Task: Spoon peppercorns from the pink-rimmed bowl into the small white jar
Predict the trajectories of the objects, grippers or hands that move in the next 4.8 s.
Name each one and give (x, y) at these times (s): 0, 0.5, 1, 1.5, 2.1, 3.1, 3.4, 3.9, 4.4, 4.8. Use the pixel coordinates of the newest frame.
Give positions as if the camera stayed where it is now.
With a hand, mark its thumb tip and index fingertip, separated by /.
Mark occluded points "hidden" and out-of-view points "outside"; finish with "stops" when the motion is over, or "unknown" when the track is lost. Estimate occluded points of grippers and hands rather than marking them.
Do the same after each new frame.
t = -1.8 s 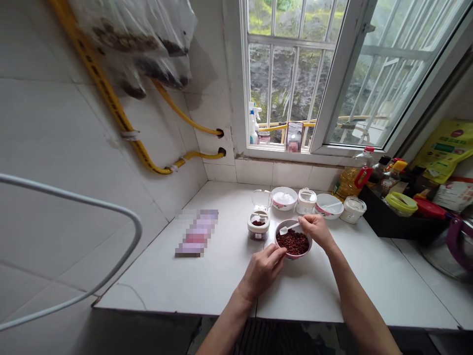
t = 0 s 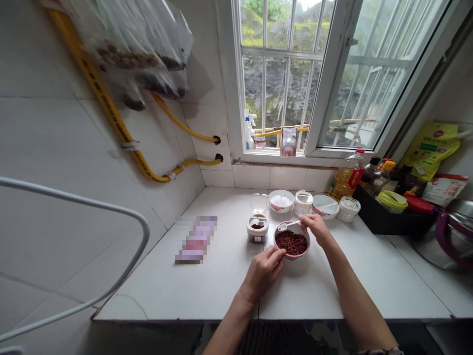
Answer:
small white plastic spoon: (290, 224) (289, 222) (278, 217) (289, 233) (288, 232) (287, 235) (288, 232) (288, 223) (262, 217) (296, 221)
right hand: (296, 215)/(304, 229) (296, 212)/(302, 228) (285, 214)/(289, 227) (292, 223)/(304, 235) (291, 223)/(303, 235) (291, 224)/(301, 236) (293, 223)/(302, 235) (295, 213)/(302, 228) (267, 216)/(276, 227) (300, 212)/(312, 225)

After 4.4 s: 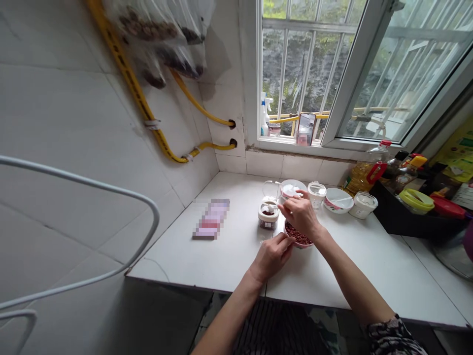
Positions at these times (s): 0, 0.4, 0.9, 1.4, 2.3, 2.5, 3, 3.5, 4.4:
small white plastic spoon: (274, 204) (308, 212) (310, 218) (304, 224) (303, 223) (299, 227) (302, 225) (302, 225) (302, 216)
right hand: (279, 203)/(288, 215) (313, 203)/(324, 217) (313, 211)/(326, 224) (308, 213)/(321, 226) (310, 213)/(319, 227) (303, 216)/(314, 230) (308, 214)/(320, 227) (306, 214)/(317, 228) (312, 207)/(316, 223)

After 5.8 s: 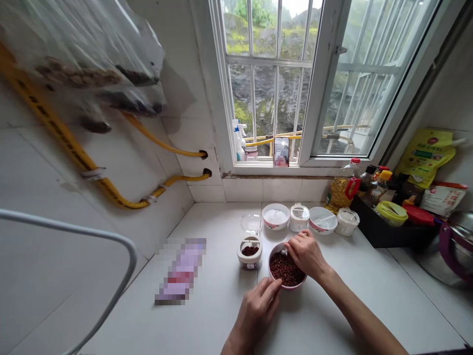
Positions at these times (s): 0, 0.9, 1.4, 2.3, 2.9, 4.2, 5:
small white plastic spoon: (286, 250) (288, 251) (288, 253) (255, 242) (287, 258) (289, 253) (287, 254)
right hand: (285, 242)/(290, 251) (296, 235)/(302, 255) (296, 236)/(301, 256) (266, 235)/(271, 247) (288, 243)/(300, 261) (294, 240)/(305, 257) (295, 240)/(306, 257)

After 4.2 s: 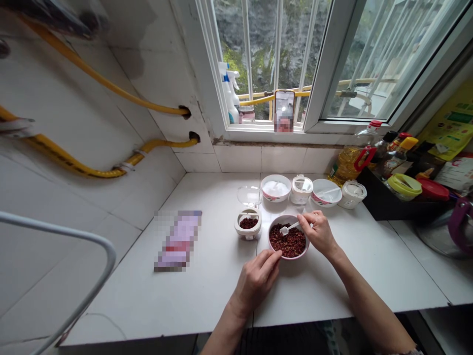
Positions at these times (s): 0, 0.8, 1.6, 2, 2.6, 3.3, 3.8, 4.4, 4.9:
small white plastic spoon: (291, 227) (289, 227) (290, 224) (290, 223) (261, 208) (286, 223) (283, 228) (289, 224) (267, 210)
right hand: (297, 214)/(308, 231) (298, 214)/(309, 231) (298, 212)/(309, 230) (300, 210)/(308, 228) (271, 200)/(279, 219) (289, 216)/(297, 229) (289, 216)/(298, 231) (298, 210)/(306, 229) (280, 197)/(285, 216)

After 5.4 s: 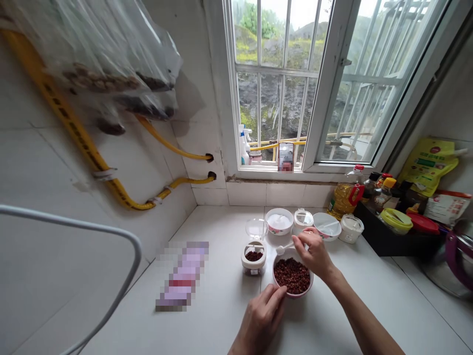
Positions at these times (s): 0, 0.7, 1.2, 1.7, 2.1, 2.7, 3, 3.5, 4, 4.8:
small white plastic spoon: (287, 247) (290, 262) (295, 256) (295, 257) (295, 255) (292, 259) (293, 257) (293, 258) (290, 261) (293, 256)
right hand: (293, 235)/(301, 252) (293, 247)/(303, 264) (302, 240)/(311, 259) (301, 243)/(311, 261) (303, 241)/(311, 258) (300, 244)/(310, 262) (301, 243)/(311, 262) (300, 245)/(311, 261) (294, 247)/(305, 264) (301, 241)/(309, 260)

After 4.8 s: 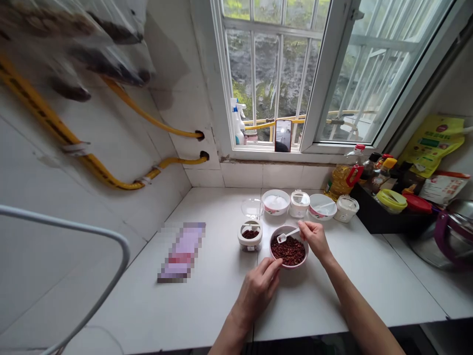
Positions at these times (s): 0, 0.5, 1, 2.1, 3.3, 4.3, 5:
small white plastic spoon: (289, 234) (288, 235) (288, 235) (284, 225) (288, 234) (277, 223) (288, 232)
right hand: (298, 220)/(305, 238) (296, 222)/(304, 239) (297, 220)/(304, 238) (294, 213)/(299, 232) (295, 221)/(303, 238) (289, 210)/(293, 229) (291, 221)/(300, 235)

